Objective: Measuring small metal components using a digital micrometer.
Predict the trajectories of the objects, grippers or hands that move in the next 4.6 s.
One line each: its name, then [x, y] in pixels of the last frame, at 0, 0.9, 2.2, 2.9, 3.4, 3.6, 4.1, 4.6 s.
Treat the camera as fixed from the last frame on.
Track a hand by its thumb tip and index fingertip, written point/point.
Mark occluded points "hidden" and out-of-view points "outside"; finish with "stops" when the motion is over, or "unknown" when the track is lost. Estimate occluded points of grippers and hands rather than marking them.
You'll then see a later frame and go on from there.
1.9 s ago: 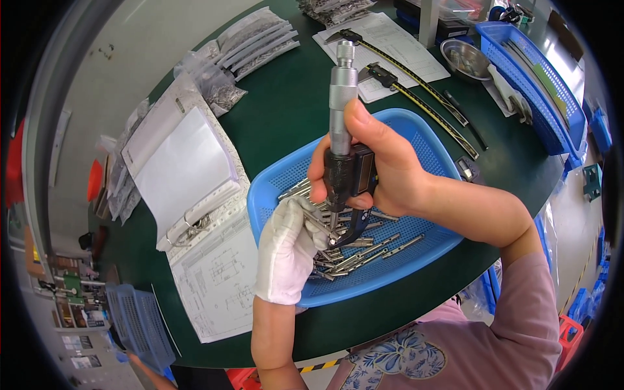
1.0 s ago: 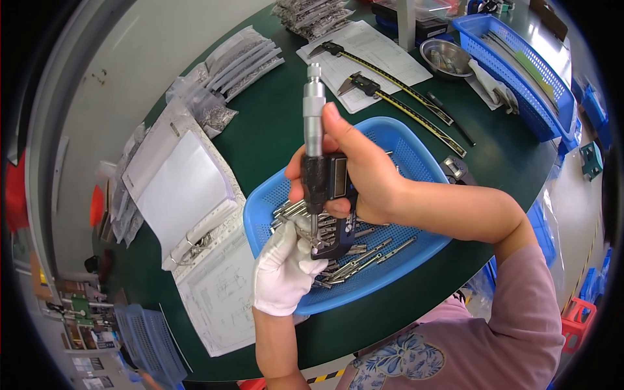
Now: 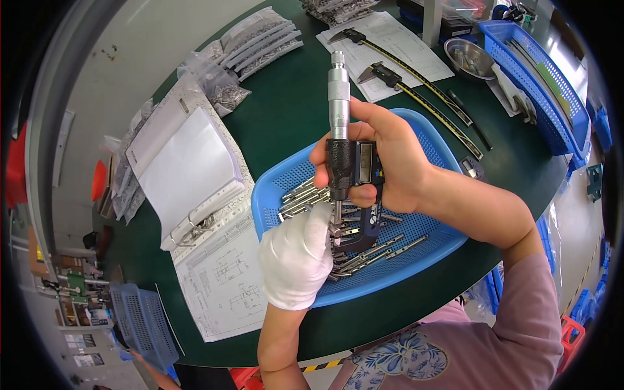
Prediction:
digital micrometer: [341, 159] [340, 162] [348, 121] [347, 149] [350, 156] [347, 158] [346, 166] [344, 165]
small steel shaft: hidden hidden hidden [308, 213] [315, 217] [314, 216] [318, 221] [319, 220]
left hand: [316, 229]/[325, 206] [314, 233]/[323, 207] [306, 207]/[295, 203] [282, 198]/[302, 202] [290, 200]/[312, 205] [288, 201]/[309, 205] [292, 201]/[314, 205] [294, 202]/[317, 207]
right hand: [351, 99]/[317, 161] [341, 94]/[318, 169] [374, 62]/[328, 114] [364, 80]/[324, 149] [365, 84]/[322, 163] [366, 85]/[322, 165] [362, 87]/[319, 170] [353, 91]/[316, 176]

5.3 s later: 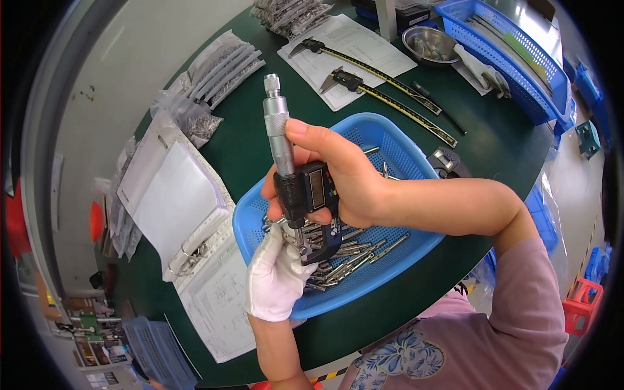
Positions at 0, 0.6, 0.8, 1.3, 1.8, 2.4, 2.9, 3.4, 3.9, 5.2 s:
digital micrometer: [293, 187] [295, 179] [299, 176] [298, 177] [297, 181] [295, 185] [292, 190] [306, 123] [300, 140] [298, 182]
small steel shaft: [291, 239] [278, 242] [261, 244] [303, 243] [307, 249] [310, 253] [300, 256] hidden hidden hidden
left hand: [270, 227]/[289, 217] [257, 231]/[279, 235] [252, 239]/[274, 243] [291, 241]/[293, 223] [290, 251]/[294, 226] [296, 248]/[297, 224] [290, 245]/[292, 231] [325, 247]/[311, 251] [289, 222]/[281, 219] [260, 226]/[276, 226]
right hand: [290, 120]/[270, 198] [308, 106]/[270, 179] [307, 108]/[275, 178] [299, 115]/[275, 182] [298, 122]/[276, 186] [285, 118]/[278, 193] [277, 126]/[275, 194] [323, 73]/[287, 120] [313, 93]/[283, 136] [303, 108]/[277, 190]

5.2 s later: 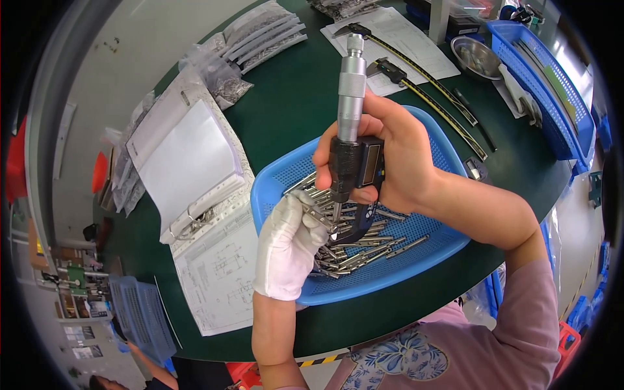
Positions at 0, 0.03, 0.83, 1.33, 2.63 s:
small steel shaft: [312, 213] [313, 213] [314, 216] [311, 214] [329, 226]
left hand: [287, 198]/[305, 201] [287, 197]/[305, 201] [290, 201]/[309, 202] [292, 204]/[314, 208] [312, 225]/[321, 201]
right hand: [366, 84]/[322, 162] [366, 85]/[322, 162] [354, 83]/[318, 164] [356, 83]/[315, 162] [356, 96]/[320, 148]

